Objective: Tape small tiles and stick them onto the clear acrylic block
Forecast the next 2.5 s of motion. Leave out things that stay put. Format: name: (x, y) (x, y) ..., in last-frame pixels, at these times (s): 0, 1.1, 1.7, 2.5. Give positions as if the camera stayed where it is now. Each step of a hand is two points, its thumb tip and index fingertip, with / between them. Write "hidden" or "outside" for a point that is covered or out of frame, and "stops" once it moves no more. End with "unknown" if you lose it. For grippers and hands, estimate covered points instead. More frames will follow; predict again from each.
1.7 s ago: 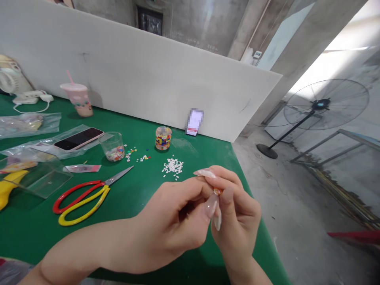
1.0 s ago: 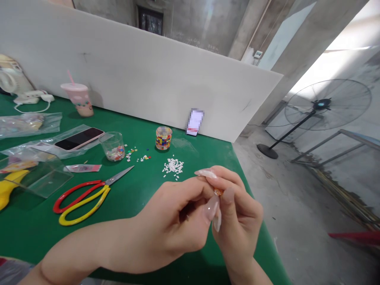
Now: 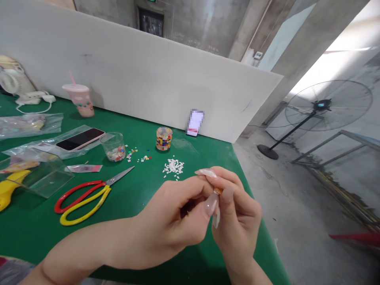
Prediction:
small orange tile: (217, 191) (225, 168) (220, 163) (225, 172)
left hand: (207, 199)/(203, 220) (196, 185)/(195, 203) (175, 158)/(171, 158) unknown
right hand: (218, 188)/(207, 179) (223, 164)/(220, 167) (221, 159)/(214, 157) (225, 166)/(226, 167)

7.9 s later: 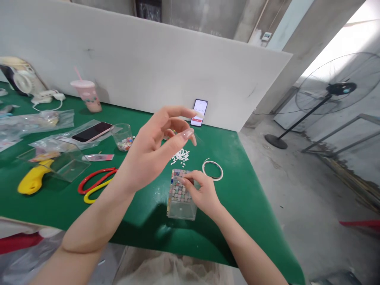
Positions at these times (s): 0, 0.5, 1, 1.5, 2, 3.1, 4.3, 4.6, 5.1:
clear acrylic block with mosaic tiles: (181, 196) (182, 196) (184, 195) (191, 189) (188, 188) stops
thin white tape roll: (213, 169) (213, 169) (213, 169) (213, 169) (213, 169) (211, 172) (207, 132) (210, 132) (210, 134)
left hand: (187, 133)/(198, 118) (190, 136)/(203, 122) (195, 154)/(197, 155) (158, 137)/(154, 137) (159, 149)/(156, 145) (192, 140)/(197, 142) (178, 115)/(189, 124) (184, 119)/(193, 131) (186, 121)/(193, 133)
right hand: (181, 178)/(180, 184) (181, 175)/(179, 184) (198, 165)/(182, 181) (193, 163)/(191, 170) (204, 156)/(202, 157) (202, 178)/(203, 173) (234, 129)/(227, 147) (237, 128)/(229, 143) (232, 127)/(225, 142)

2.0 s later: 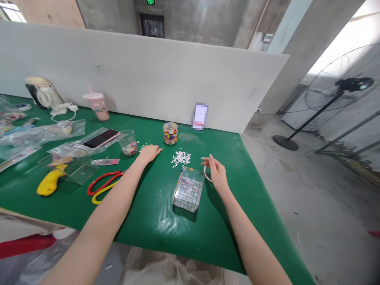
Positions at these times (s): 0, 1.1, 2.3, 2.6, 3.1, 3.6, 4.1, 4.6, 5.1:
thin white tape roll: (211, 173) (212, 174) (197, 135) (199, 135) (200, 137) (204, 137) (205, 137) (204, 139) (202, 140)
left hand: (162, 152)/(159, 149) (188, 142)/(193, 144) (173, 120)/(184, 127) (179, 124)/(188, 134) (181, 125)/(188, 136) (181, 124)/(187, 133) (180, 125)/(186, 133) (179, 126)/(185, 125) (175, 125)/(183, 124)
right hand: (204, 158)/(202, 159) (203, 180)/(205, 175) (222, 131)/(218, 147) (225, 130)/(219, 143) (221, 128)/(217, 143) (226, 130)/(223, 140) (226, 131)/(223, 142) (222, 134)/(221, 147) (224, 145)/(223, 155)

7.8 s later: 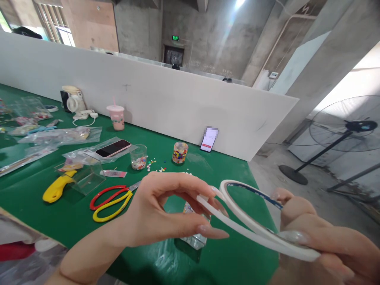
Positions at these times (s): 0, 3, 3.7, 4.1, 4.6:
thin white tape roll: (255, 210) (272, 173) (223, 202) stops
small white tile: hidden (148, 146) (188, 173) (225, 198) (262, 218)
left hand: (210, 233)/(220, 195) (146, 122)/(149, 114) (195, 163)/(206, 153) (228, 185)/(225, 173) (255, 198)/(274, 192)
right hand: (317, 258)/(290, 244) (281, 218)/(282, 207) (214, 182)/(206, 168) (219, 211)/(225, 185) (264, 210)/(253, 198)

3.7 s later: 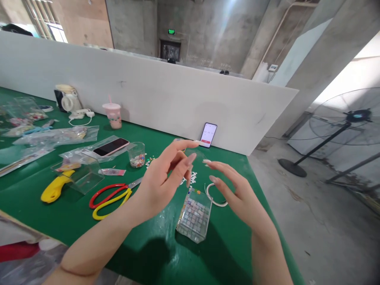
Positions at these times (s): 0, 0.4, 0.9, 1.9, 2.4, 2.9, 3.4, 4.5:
small white tile: (184, 169) (222, 192) (260, 211) (256, 188) (248, 194) (241, 195) (238, 195) (238, 192)
left hand: (192, 158)/(202, 147) (225, 179)/(221, 166) (253, 191)/(273, 184) (226, 187)/(222, 199) (233, 206)/(239, 220) (232, 203)/(235, 223) (228, 203)/(230, 223) (240, 192)/(241, 203)
right hand: (212, 177)/(204, 163) (216, 206)/(222, 179) (262, 203)/(251, 191) (255, 182)/(247, 180) (255, 184)/(241, 187) (245, 187)/(233, 188) (242, 185)/(229, 184) (237, 190)/(238, 176)

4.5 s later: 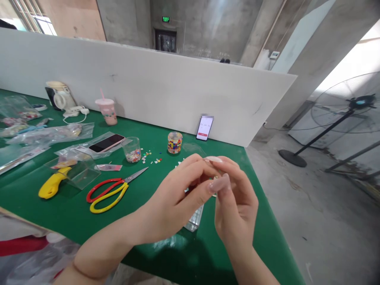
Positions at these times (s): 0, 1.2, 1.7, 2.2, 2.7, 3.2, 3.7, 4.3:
small white tile: (218, 180) (232, 187) (223, 199) (216, 186) (226, 180) (223, 181) stops
left hand: (220, 180)/(222, 191) (219, 192)/(227, 186) (218, 198)/(223, 196) (206, 185)/(217, 185) (201, 184)/(213, 177) (208, 177)/(217, 185) (204, 182)/(219, 180) (201, 182)/(217, 176)
right hand: (219, 179)/(218, 164) (237, 186)/(228, 200) (220, 190)/(208, 197) (213, 184)/(209, 185) (231, 171)/(218, 182) (227, 170)/(219, 180) (225, 175)/(222, 188) (228, 175)/(223, 188)

